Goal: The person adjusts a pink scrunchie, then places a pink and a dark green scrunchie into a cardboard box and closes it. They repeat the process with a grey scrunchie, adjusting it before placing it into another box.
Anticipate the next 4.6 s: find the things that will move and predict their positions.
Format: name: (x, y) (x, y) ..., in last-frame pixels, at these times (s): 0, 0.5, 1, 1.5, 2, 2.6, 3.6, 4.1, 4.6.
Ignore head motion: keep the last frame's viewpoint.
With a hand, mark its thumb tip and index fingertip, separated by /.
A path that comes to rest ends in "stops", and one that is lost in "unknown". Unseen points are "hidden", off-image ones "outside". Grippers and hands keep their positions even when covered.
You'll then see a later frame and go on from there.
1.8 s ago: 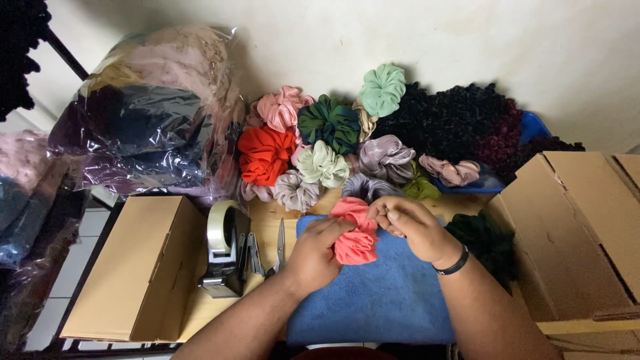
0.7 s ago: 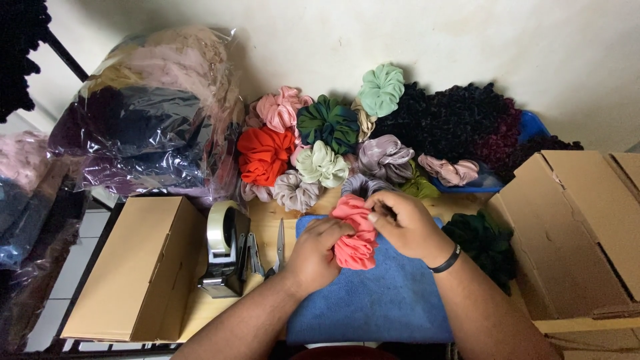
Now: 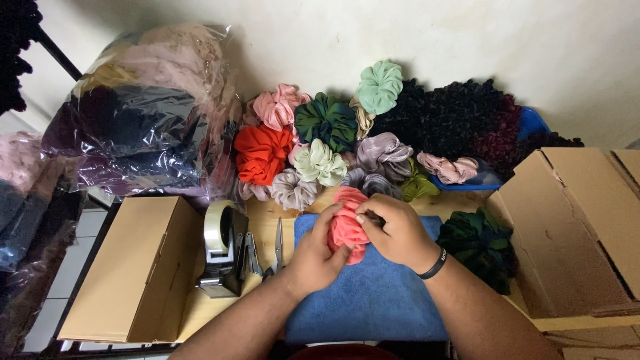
left hand: (348, 248)/(341, 205) (348, 242)/(351, 223) (349, 241)/(353, 222) (352, 246)/(345, 209) (353, 242)/(340, 238) (346, 241)/(339, 199) (344, 231)/(343, 210) (346, 231)/(344, 227) (340, 226)/(339, 201)
right hand: (360, 215)/(357, 215) (364, 212)/(354, 214) (382, 212)/(359, 210) (359, 225)/(349, 222) (365, 220)/(350, 220) (357, 227)/(342, 228) (360, 215)/(346, 217) (360, 213)/(350, 218) (356, 222)/(345, 219)

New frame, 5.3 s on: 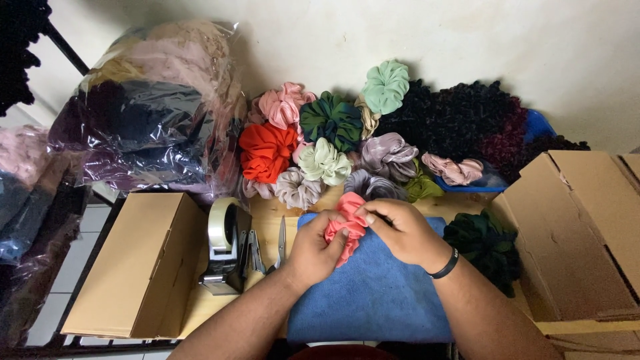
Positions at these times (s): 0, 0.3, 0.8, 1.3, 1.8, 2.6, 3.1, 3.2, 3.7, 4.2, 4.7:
left hand: (346, 229)/(349, 222) (352, 233)/(355, 211) (344, 229)/(347, 217) (347, 232)/(350, 222) (347, 234)/(353, 219) (353, 241)/(358, 229) (350, 231)/(352, 223) (346, 232)/(348, 226) (347, 231)/(351, 211) (350, 234)/(355, 224) (351, 234)/(354, 225)
right hand: (366, 215)/(356, 219) (363, 216)/(353, 218) (372, 207)/(360, 206) (374, 203)/(361, 202) (376, 205)/(362, 205) (371, 209)/(359, 208) (363, 220)/(353, 221) (382, 209)/(368, 201) (369, 214)/(356, 212) (370, 219)/(356, 217) (379, 204)/(364, 200)

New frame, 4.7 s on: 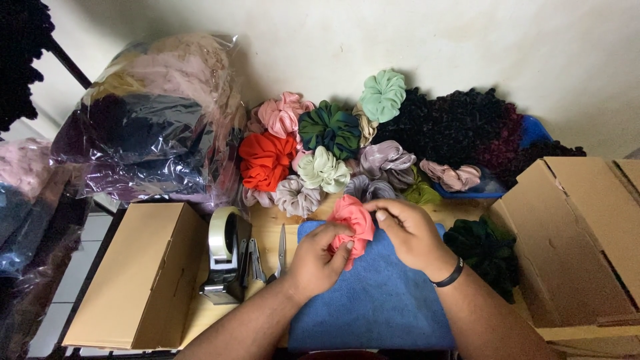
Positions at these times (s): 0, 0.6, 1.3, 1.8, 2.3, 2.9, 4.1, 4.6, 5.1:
left hand: (351, 239)/(354, 231) (349, 239)/(352, 237) (351, 241)/(354, 228) (349, 244)/(349, 215) (348, 245)/(354, 231) (346, 250)/(348, 218) (348, 251)/(351, 231) (343, 250)/(350, 231) (344, 246)/(348, 233)
right hand: (378, 210)/(362, 206) (366, 225)/(360, 235) (365, 229)/(354, 229) (363, 227)/(357, 229) (371, 216)/(361, 213) (371, 217)/(362, 206) (368, 222)/(355, 215) (378, 211)/(364, 195) (372, 218)/(360, 213)

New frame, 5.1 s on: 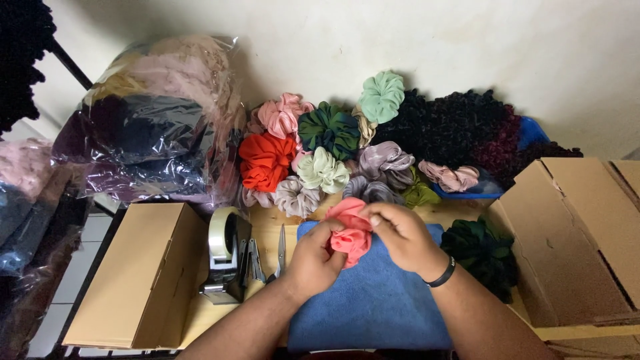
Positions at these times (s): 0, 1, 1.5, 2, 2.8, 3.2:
coral pink scrunchie: (350, 231) (356, 235) (476, 232) (466, 219) stops
left hand: (343, 246)/(348, 233) (347, 246)/(350, 220) (351, 255)/(356, 235) (366, 264)/(372, 239) (361, 216)/(359, 193) (341, 292)/(342, 257)
right hand: (372, 218)/(360, 213) (353, 254)/(351, 222) (460, 264)/(478, 228) (407, 239)/(396, 229) (395, 351)/(377, 331) outside

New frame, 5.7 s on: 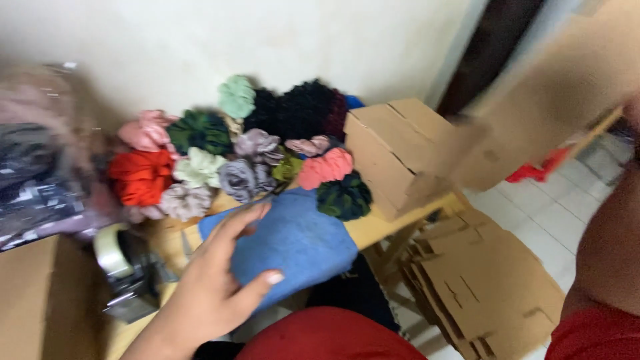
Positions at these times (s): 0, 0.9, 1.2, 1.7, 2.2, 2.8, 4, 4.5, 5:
coral pink scrunchie: (325, 168) (325, 168) (325, 168) (325, 168) (325, 168) (325, 168) (270, 224) (282, 217) (282, 217)
dark green scrunchie: (344, 196) (344, 196) (344, 196) (344, 196) (344, 198) (245, 235) (248, 242) (233, 244) (233, 244)
foldable cardboard box blank: hidden (119, 190) (141, 208) (263, 247) (269, 248) (270, 256) stops
left hand: (274, 271)/(258, 209) (51, 187)/(47, 157) (11, 162)/(26, 125) (176, 250)/(157, 233) (200, 262)/(179, 232) (240, 269)/(234, 227) (239, 262)/(244, 226) (208, 224)/(176, 210) (191, 208)/(177, 206)

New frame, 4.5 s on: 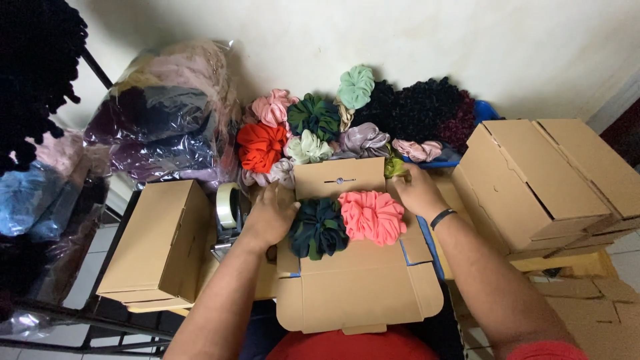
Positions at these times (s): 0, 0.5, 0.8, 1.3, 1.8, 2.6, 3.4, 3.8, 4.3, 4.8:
coral pink scrunchie: (372, 217) (372, 217) (372, 217) (392, 216) (387, 233) stops
foldable cardboard box blank: (350, 250) (351, 249) (351, 251) (348, 259) (353, 256) (358, 255) (359, 256) (356, 257) (356, 262) (357, 263)
left hand: (299, 203)/(276, 182) (288, 183)/(278, 177) (289, 181)/(278, 182) (285, 196)/(282, 189) (288, 190)/(282, 188) (314, 205)/(310, 181) (315, 200)/(307, 182) (318, 198)/(313, 184) (307, 191)/(298, 181) (318, 204)/(314, 187)
right hand: (391, 177)/(400, 166) (396, 181)/(398, 173) (337, 220)/(327, 196) (338, 238)/(334, 218) (382, 169)/(380, 165) (403, 193)/(409, 184) (408, 196)/(405, 189) (396, 188)/(397, 176) (409, 176)/(396, 172) (381, 204)/(378, 195)

